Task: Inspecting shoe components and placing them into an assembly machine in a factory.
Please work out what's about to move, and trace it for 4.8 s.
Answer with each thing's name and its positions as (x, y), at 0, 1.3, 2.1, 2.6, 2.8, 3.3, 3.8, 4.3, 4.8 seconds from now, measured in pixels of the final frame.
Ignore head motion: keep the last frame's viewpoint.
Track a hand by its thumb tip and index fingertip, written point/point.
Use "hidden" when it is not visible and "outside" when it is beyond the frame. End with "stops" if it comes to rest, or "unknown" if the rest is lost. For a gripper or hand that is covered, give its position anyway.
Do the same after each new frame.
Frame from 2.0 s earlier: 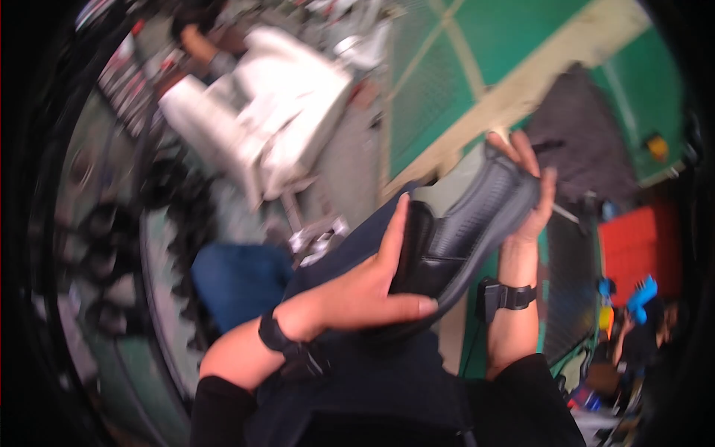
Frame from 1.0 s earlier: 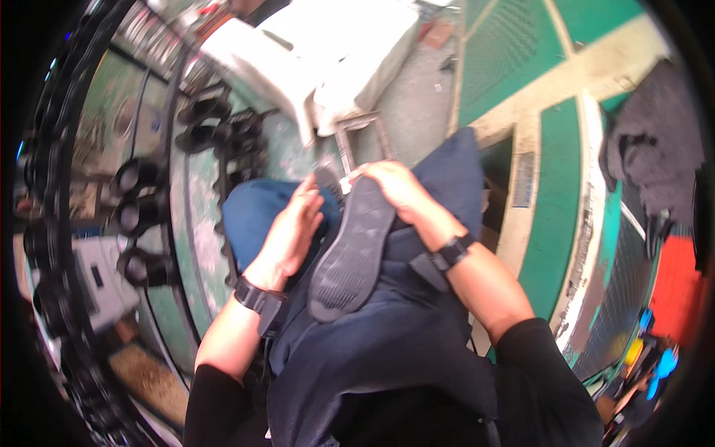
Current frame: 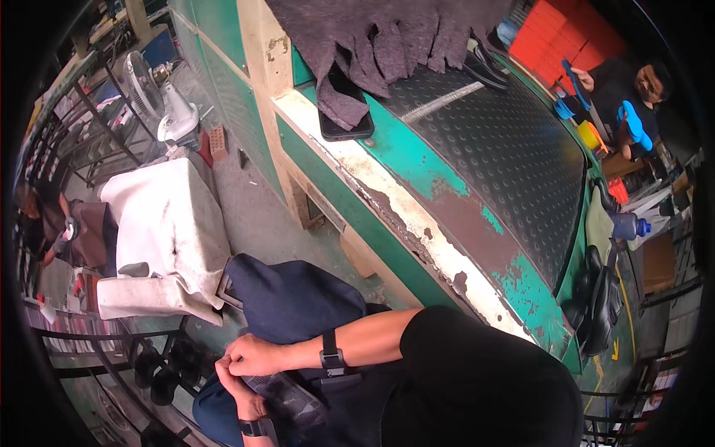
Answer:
black slip-on shoe: (285, 397) (273, 373) outside outside outside stops
black slip-on shoe: (485, 66) (485, 66) (485, 66) (485, 66) (485, 66) (485, 66) (478, 67) (469, 69) (460, 72)
left hand: (220, 355)/(231, 350) outside/(227, 392) outside outside outside (201, 412)/(212, 429) (206, 380)/(210, 389) (207, 387)/(212, 397) (191, 385)/(203, 394)
right hand: (233, 368)/(236, 365) (257, 322)/(246, 331) outside (215, 408)/(220, 410) (211, 374)/(213, 373) (350, 37)/(338, 48) (460, 52)/(447, 42) (441, 38)/(435, 63) (457, 92)/(485, 67)

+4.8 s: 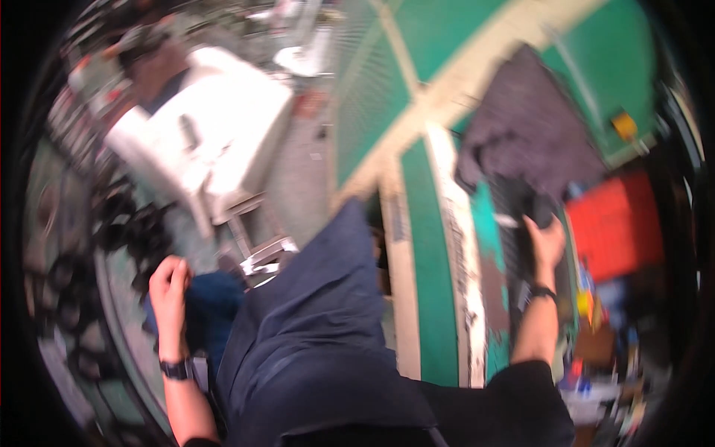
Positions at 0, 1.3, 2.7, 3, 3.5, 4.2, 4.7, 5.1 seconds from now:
black slip-on shoe: (538, 208) (264, 322) (274, 309) (269, 318) (287, 284) (151, 347) (156, 367) (98, 412)
olive green shoe last: hidden hidden hidden hidden hidden (224, 96) (200, 135) (200, 135)
left hand: (184, 261)/(186, 278) (243, 237)/(241, 233) (247, 298)/(276, 293) (249, 312)/(275, 304) (253, 347)/(250, 280) (169, 409)/(141, 337) (216, 369)/(195, 370) (121, 395)/(117, 403)
right hand: (530, 219)/(556, 216) (268, 246)/(257, 253) (274, 206)/(255, 230) (266, 203)/(246, 226) (341, 257)/(313, 273) (218, 172)/(204, 183) (197, 320)/(181, 322) (197, 309)/(189, 316)

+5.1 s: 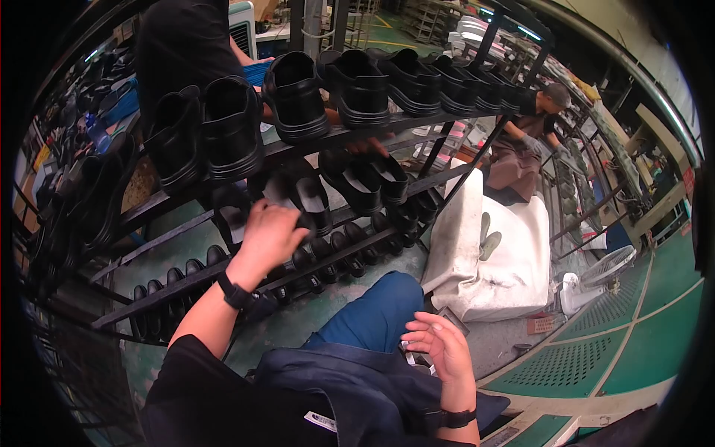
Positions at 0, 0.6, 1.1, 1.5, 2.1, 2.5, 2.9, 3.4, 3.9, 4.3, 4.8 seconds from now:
black slip-on shoe: (271, 192) (280, 209) stops
black slip-on shoe: hidden hidden hidden hidden outside hidden (521, 437) (431, 380) (413, 370) (410, 373) (416, 376)
left hand: (304, 233)/(292, 225) (386, 269)/(393, 248) (413, 310)/(425, 293) (412, 307)/(426, 290) (432, 315)/(442, 308) (448, 352)/(456, 354) (477, 440)/(503, 417) (430, 358)/(434, 371) (439, 340)/(430, 335) (457, 347)/(456, 357) (460, 355)/(461, 363)
right hand: (433, 326)/(417, 316) (517, 348)/(508, 340) (598, 333)/(591, 323) (585, 441)/(592, 444) outside unknown

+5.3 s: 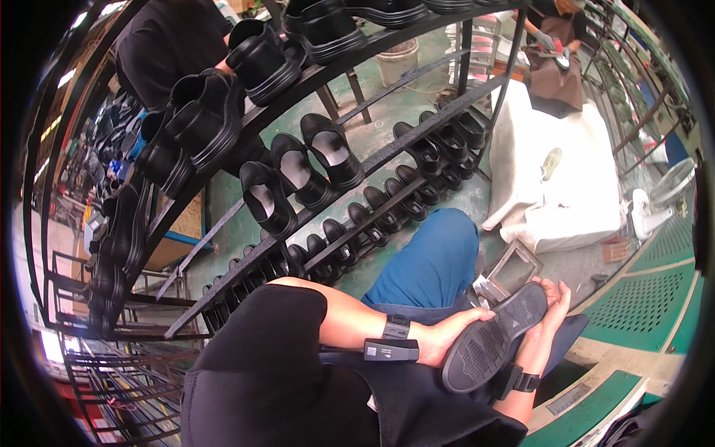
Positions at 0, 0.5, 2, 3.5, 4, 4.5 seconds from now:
black slip-on shoe: (494, 337) (543, 363) (328, 149) hidden hidden hidden
left hand: (493, 314)/(503, 339) (516, 377)/(555, 313) (317, 236)/(313, 209) (497, 256)/(500, 251) (551, 326)/(582, 302) (502, 375)/(528, 331)
right hand: (562, 283)/(544, 282) (575, 303)/(562, 290) (532, 273)/(519, 260) unknown

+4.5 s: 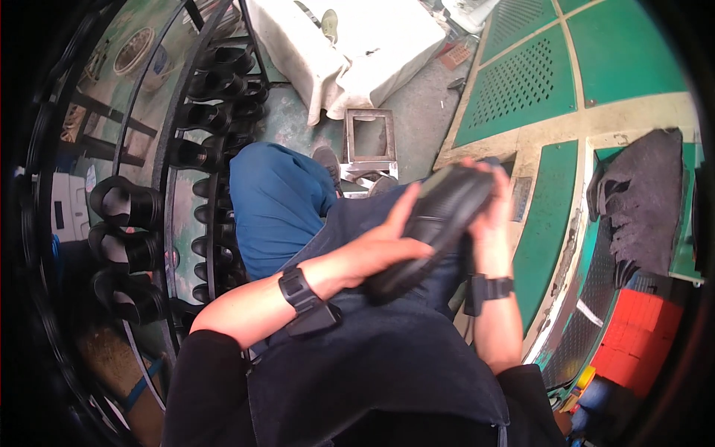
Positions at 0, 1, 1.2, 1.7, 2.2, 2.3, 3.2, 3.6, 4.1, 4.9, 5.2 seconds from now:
black slip-on shoe: (430, 229) (354, 234) (346, 240) (352, 235) (369, 202) (364, 201) (394, 202) (241, 177) (134, 120) hidden hidden
olive green shoe last: (433, 181) hidden hidden hidden hidden hidden (380, 21) (337, 29) stops
left hand: (429, 251)/(415, 186) (392, 150)/(399, 162) (379, 157)/(391, 165) (378, 163)/(396, 168) (363, 196)/(388, 204) (365, 201)/(390, 206) (350, 319)/(344, 178) (299, 247)/(270, 234) (154, 125)/(136, 113) (281, 143)/(278, 136) (300, 140)/(292, 133)
right hand: (500, 169)/(479, 165) (391, 165)/(379, 167) (379, 168)/(369, 172) (378, 177)/(371, 174) (422, 129)/(393, 131) (420, 136)/(393, 132) (410, 82)/(392, 93) (277, 172)/(246, 157) (396, 138)/(368, 130) (620, 209)/(621, 209) (621, 186)/(627, 200)

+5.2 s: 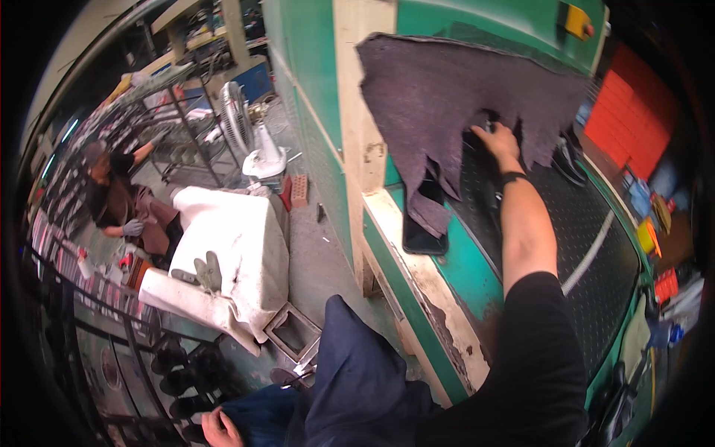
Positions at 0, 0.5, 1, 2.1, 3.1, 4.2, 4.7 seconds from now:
black slip-on shoe: (485, 130) (491, 173) (566, 236) (323, 409) (305, 417) (301, 434) (302, 417)
left hand: (222, 413)/(218, 410) (238, 413)/(235, 411) (287, 419)/(284, 401) (288, 410)/(296, 403) (265, 405)/(270, 392) (273, 387)/(285, 379) (276, 430)/(298, 416)
right hand: (475, 128)/(496, 122) (474, 148)/(481, 141) (592, 216)/(562, 212) (313, 344)/(307, 356) (281, 355)/(277, 366) (278, 395)/(273, 399) (262, 341)/(258, 364)

